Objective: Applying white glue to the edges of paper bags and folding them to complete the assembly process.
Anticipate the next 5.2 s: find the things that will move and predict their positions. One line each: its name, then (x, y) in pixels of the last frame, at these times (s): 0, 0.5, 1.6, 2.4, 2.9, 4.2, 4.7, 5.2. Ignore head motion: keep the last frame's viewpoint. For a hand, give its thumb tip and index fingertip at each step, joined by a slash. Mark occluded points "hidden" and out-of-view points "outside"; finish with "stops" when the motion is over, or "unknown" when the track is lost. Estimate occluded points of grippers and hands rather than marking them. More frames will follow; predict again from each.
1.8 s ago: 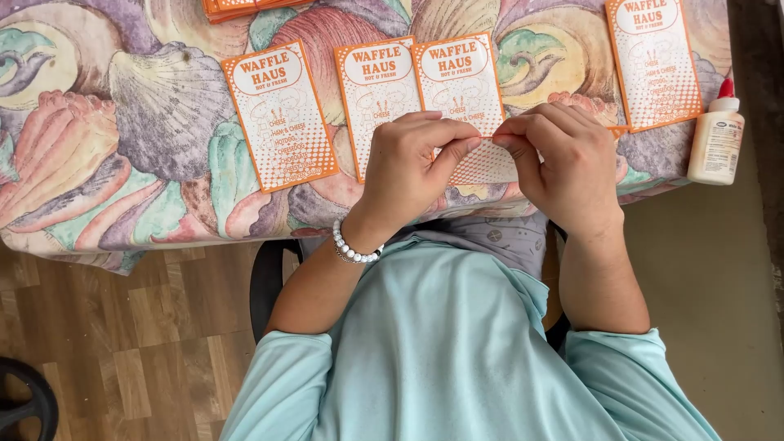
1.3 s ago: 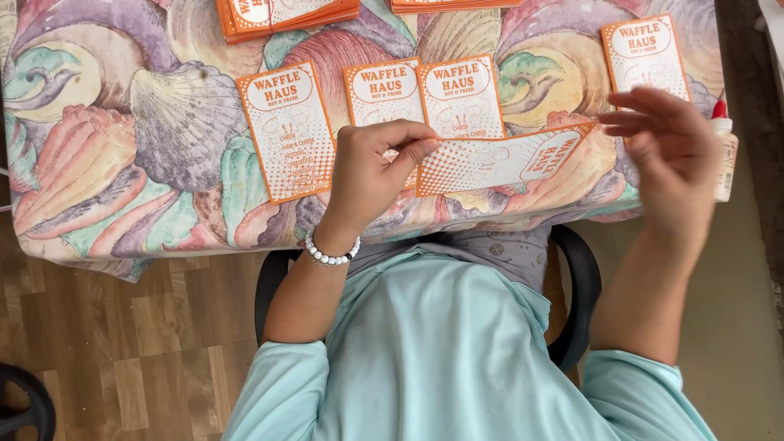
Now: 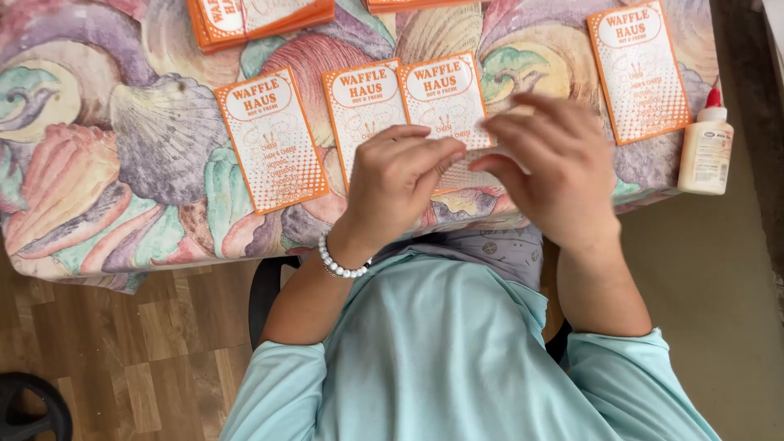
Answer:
orange and white Waffle Haus paper bag: (496, 169) (467, 161) (649, 64) (633, 77) stops
orange and white Waffle Haus paper bag: (445, 104) (445, 104) (454, 113) (506, 98) (506, 95) (495, 111) stops
left hand: (455, 151)/(462, 147) (371, 137)/(368, 136) (484, 171)/(480, 174) (463, 156)/(456, 107) (459, 217)/(455, 167) (435, 241)/(448, 187) stops
right hand: (465, 159)/(486, 126) (748, 101)/(690, 103) (686, 51)/(713, 12) (523, 153)/(525, 135) (540, 141)/(544, 126) unknown

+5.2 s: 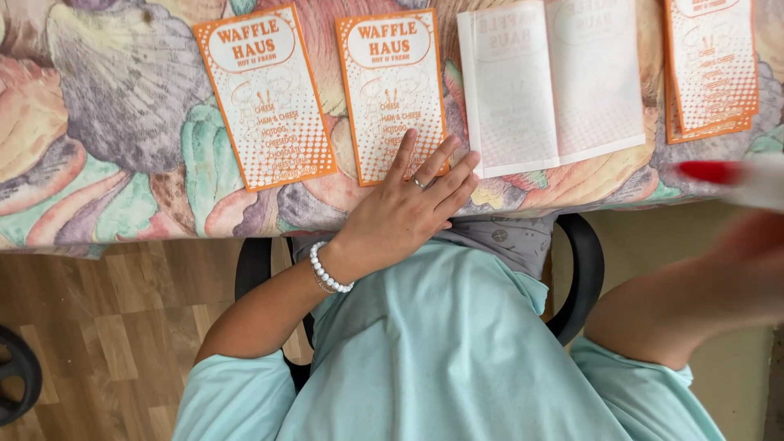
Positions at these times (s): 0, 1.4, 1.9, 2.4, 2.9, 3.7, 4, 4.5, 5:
white glue bottle with red cap: hidden (563, 152) (601, 151) (663, 143) (726, 134) (578, 138) (560, 130) (557, 90) (551, 48)
left hand: (447, 222)/(475, 176) (448, 209)/(476, 179) (447, 207)/(477, 181) (445, 208)/(474, 182) (439, 201)/(472, 181) (445, 200)/(472, 179) (446, 204)/(469, 179) (443, 201)/(464, 177) (441, 196)/(458, 176)

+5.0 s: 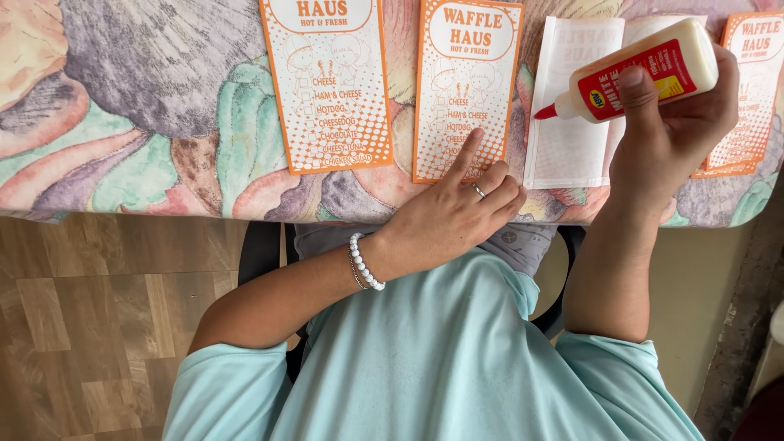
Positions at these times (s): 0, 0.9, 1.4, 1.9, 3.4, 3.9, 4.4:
orange and white Waffle Haus paper bag: (588, 132) (588, 132) (588, 132) (586, 108) (588, 224) (667, 258) (646, 200)
white glue bottle with red cap: (637, 76) (748, 122) outside (749, 202) (783, 213) stops
left hand: (497, 206)/(516, 187) (492, 207)/(517, 188) (570, 159)/(543, 156) (573, 78)/(636, 1) (634, 163)/(670, 201) (667, 262)/(663, 257) (656, 221)/(653, 167)

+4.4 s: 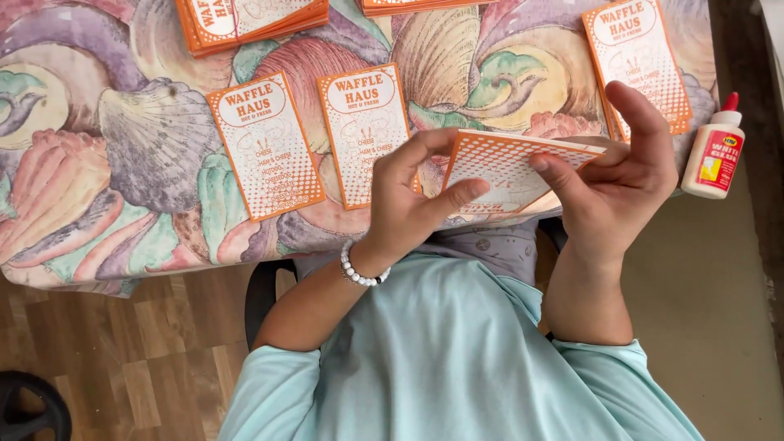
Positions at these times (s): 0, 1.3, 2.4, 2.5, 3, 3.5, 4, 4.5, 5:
orange and white Waffle Haus paper bag: (514, 169) (499, 207) (477, 214) (478, 212) (460, 184) (475, 176) (474, 181) stops
left hand: (483, 178)/(469, 138) (457, 179)/(455, 171) (474, 175)/(468, 179) (469, 171)/(466, 172) (423, 137)/(423, 135) (399, 121)/(401, 106) (408, 138)/(409, 126) (451, 149)/(440, 125) (444, 126)/(443, 121)
right hand: (535, 151)/(620, 94) (548, 167)/(603, 128) (491, 176)/(504, 153) (490, 159)/(497, 167) (486, 139)/(502, 90) (492, 126)/(504, 94) (491, 131)/(504, 96) (486, 130)/(501, 94) (476, 133)/(505, 76)

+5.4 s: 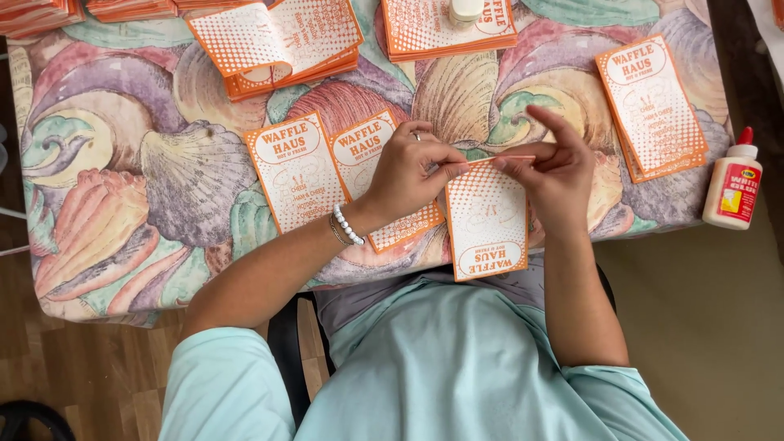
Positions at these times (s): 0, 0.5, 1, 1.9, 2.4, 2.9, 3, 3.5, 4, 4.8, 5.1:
orange and white Waffle Haus paper bag: (488, 219) (494, 200) (528, 208) (516, 205) (502, 223) (506, 208) (504, 206) (513, 214) (532, 207) (518, 197) (526, 193)
left hand: (466, 166)/(468, 166) (463, 152)/(462, 148) (501, 154)/(494, 148) (446, 178)/(444, 173) (465, 192)/(464, 193) (424, 180)/(422, 180) (426, 182)/(423, 180) (434, 189)/(431, 185) (456, 176)/(451, 180) (466, 206)/(478, 177) (472, 209)/(485, 176)
right hand: (495, 163)/(530, 109) (553, 151)/(544, 133) (510, 166)/(528, 162) (574, 171)/(616, 134) (513, 180)/(522, 184) (563, 182)/(599, 118) (553, 166)/(591, 119) (568, 165)/(616, 117) (586, 149)/(614, 109) (551, 173)/(519, 160) (596, 151)/(573, 142)

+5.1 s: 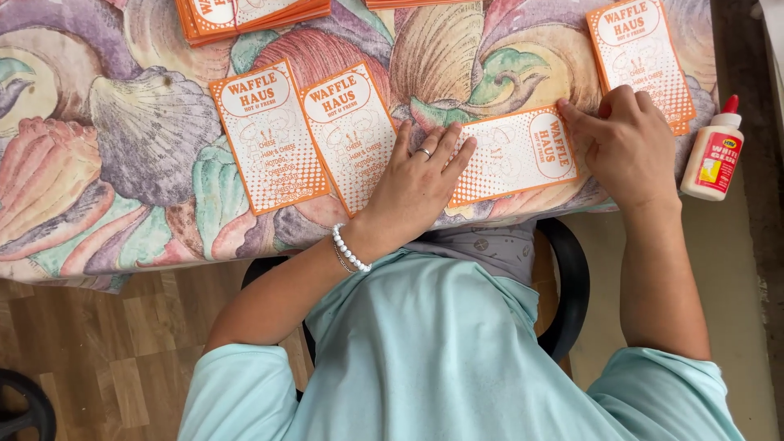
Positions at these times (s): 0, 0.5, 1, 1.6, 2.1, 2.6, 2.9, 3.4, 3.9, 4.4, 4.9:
orange and white Waffle Haus paper bag: (505, 154) (499, 156) (490, 159) (506, 160) (584, 180) (678, 72) (637, 76) stops
orange and white Waffle Haus paper bag: (352, 135) (352, 135) (352, 135) (352, 135) (352, 135) (363, 133) (368, 139) (457, 118) (471, 110) (481, 111) (482, 111)
left hand: (451, 174)/(465, 139) (454, 179)/(467, 141) (454, 178)/(470, 142) (458, 234)/(470, 176) (471, 196)/(477, 192) (421, 200)/(422, 180) (413, 206)/(406, 187) (488, 184)/(491, 174) (431, 203)/(423, 165) (442, 244)/(441, 188) (437, 239)/(427, 191)
right hand: (581, 116)/(559, 106) (573, 140)/(535, 113) (525, 146)/(481, 123) (637, 157)/(616, 110) (632, 224)/(622, 155) (674, 88)/(710, 38) (670, 64)/(742, 2) (510, 172)/(532, 127) (475, 185)/(474, 164) (519, 179)/(520, 156) (699, 181)/(736, 157)

